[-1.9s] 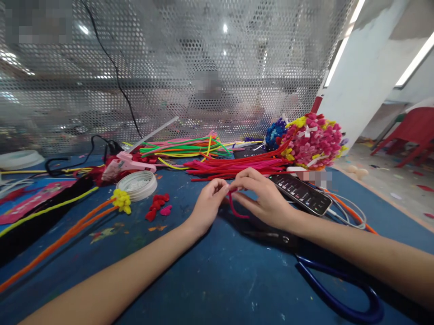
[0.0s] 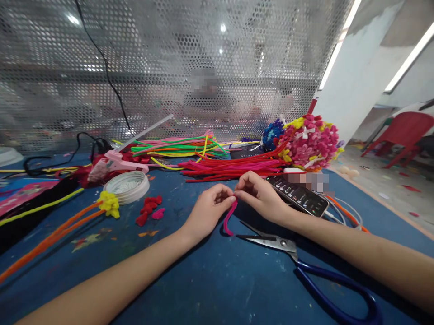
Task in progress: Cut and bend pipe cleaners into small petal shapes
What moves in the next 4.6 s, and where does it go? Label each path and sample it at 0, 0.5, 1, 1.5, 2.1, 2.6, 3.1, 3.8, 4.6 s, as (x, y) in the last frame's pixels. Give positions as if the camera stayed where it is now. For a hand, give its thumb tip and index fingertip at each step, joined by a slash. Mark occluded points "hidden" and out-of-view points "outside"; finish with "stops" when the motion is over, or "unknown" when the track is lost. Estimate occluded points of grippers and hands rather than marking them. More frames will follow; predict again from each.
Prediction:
magenta pipe cleaner: (231, 209) (227, 193) (225, 196) (230, 192) (231, 193) (235, 198) (241, 199) (230, 195) (236, 195)
left hand: (238, 198)/(234, 198) (227, 187)/(216, 182) (225, 186)/(212, 181) (229, 191)/(217, 187) (231, 195)/(221, 190) (234, 195)/(219, 189) (243, 206)/(223, 198) (235, 199)/(221, 195) (239, 200)/(225, 190)
right hand: (236, 194)/(241, 190) (234, 210)/(224, 213) (234, 221)/(223, 220) (232, 195)/(234, 207) (233, 198)/(238, 211) (235, 193)/(227, 186) (246, 179)/(241, 179) (237, 195)/(227, 190) (241, 191)/(241, 195)

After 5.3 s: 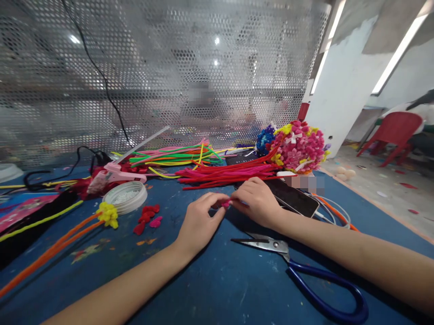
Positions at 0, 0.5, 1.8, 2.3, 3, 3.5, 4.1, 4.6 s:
magenta pipe cleaner: (226, 204) (221, 192) (224, 197) (224, 202) (224, 201) (227, 200) (224, 211) (226, 209)
left hand: (229, 207)/(232, 200) (222, 200)/(227, 197) (226, 201)/(228, 207) (228, 203)/(235, 206) (227, 202)/(231, 214) (230, 199)/(229, 210) (219, 223)/(222, 219) (226, 202)/(229, 212)
right hand: (228, 202)/(231, 199) (229, 199)/(235, 186) (230, 201)/(227, 199) (231, 202)/(227, 197) (229, 203)/(226, 206) (233, 205)/(232, 208) (223, 216)/(232, 219) (240, 213)/(233, 214)

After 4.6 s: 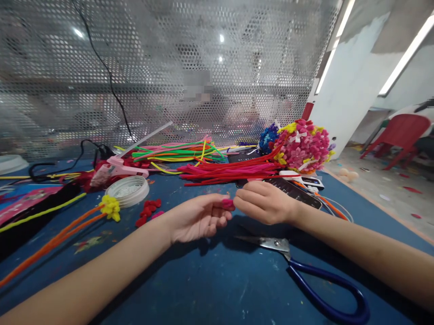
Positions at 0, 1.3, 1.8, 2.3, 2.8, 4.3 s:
magenta pipe cleaner: (228, 205) (221, 194) (226, 215) (244, 224) (239, 225) (245, 237)
blue-handled scissors: (292, 255) hidden (312, 244) (294, 257) (286, 259) (314, 246)
left hand: (228, 198)/(230, 209) (224, 197)/(220, 197) (233, 218)/(230, 219) (245, 232)/(241, 233) (243, 231)/(240, 232) (249, 240)/(254, 239)

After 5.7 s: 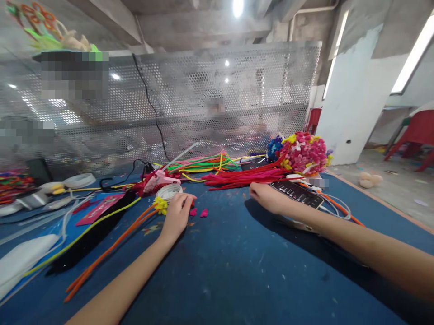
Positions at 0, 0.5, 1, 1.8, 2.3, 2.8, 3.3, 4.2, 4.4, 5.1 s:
long red pipe cleaner: hidden hidden hidden (266, 151) (270, 156) (283, 156) (290, 158) (310, 198) (303, 214) (306, 196)
short magenta pipe cleaner offcut: (252, 195) (286, 203) hidden hidden hidden hidden hidden hidden hidden hidden
left hand: (192, 195)/(196, 200) (209, 208)/(207, 200) (202, 206)/(205, 200) (254, 161)/(256, 154) (254, 176)/(257, 174) (253, 187)/(252, 195) (249, 186)/(249, 193) (251, 188)/(254, 186) (252, 188)/(254, 189) (242, 186)/(241, 183)
right hand: (252, 195)/(252, 198) (290, 196)/(291, 207) (263, 172)/(259, 173) (272, 145)/(271, 149) (265, 155)/(263, 165) (246, 185)/(245, 189) (249, 186)/(248, 188) (255, 186)/(253, 188) (253, 187)/(252, 190) (253, 187)/(249, 188)

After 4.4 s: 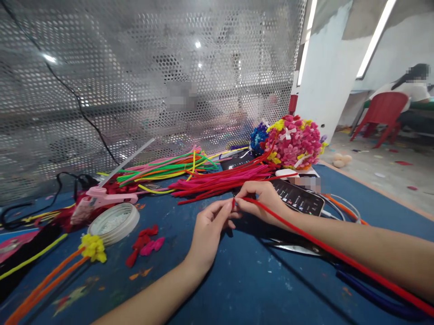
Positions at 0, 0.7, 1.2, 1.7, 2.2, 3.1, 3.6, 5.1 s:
long red pipe cleaner: (312, 241) (312, 211) (317, 209) (326, 205) (332, 215) (296, 196) (298, 196) (281, 189)
left hand: (235, 206)/(238, 204) (219, 204)/(219, 197) (227, 204)/(226, 197) (225, 205)/(227, 197) (236, 213)/(239, 200) (232, 208)/(232, 203) (231, 206)/(230, 211) (232, 209)/(228, 209)
right hand: (237, 202)/(236, 206) (236, 201)/(231, 202) (237, 204)/(230, 205) (238, 201)/(233, 204) (239, 200)/(237, 202) (231, 213)/(233, 212) (230, 214)/(229, 214) (234, 216)/(234, 197)

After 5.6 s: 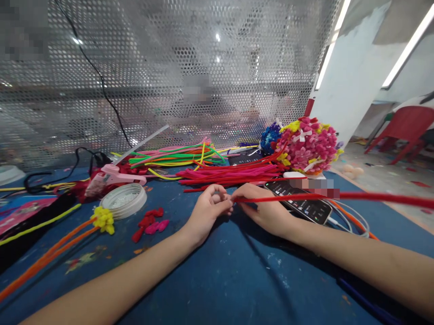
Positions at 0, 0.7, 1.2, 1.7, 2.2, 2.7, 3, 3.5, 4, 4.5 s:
long red pipe cleaner: (319, 196) (316, 220) (311, 217) (289, 194) (274, 192) (257, 246) (258, 255) (256, 256) stops
left hand: (236, 202)/(225, 194) (236, 203)/(220, 193) (237, 202)/(220, 194) (237, 202)/(219, 197) (240, 204)/(220, 199) (228, 190)/(217, 186) (240, 201)/(225, 193) (240, 203)/(224, 194) (235, 197)/(222, 193) (231, 194)/(214, 192)
right hand: (241, 202)/(231, 202) (240, 208)/(233, 203) (237, 207)/(236, 202) (234, 206)/(240, 205) (239, 204)/(246, 204) (236, 202)/(234, 204) (235, 200)/(238, 206) (235, 201)/(241, 206) (235, 201)/(240, 196) (237, 199)/(236, 195)

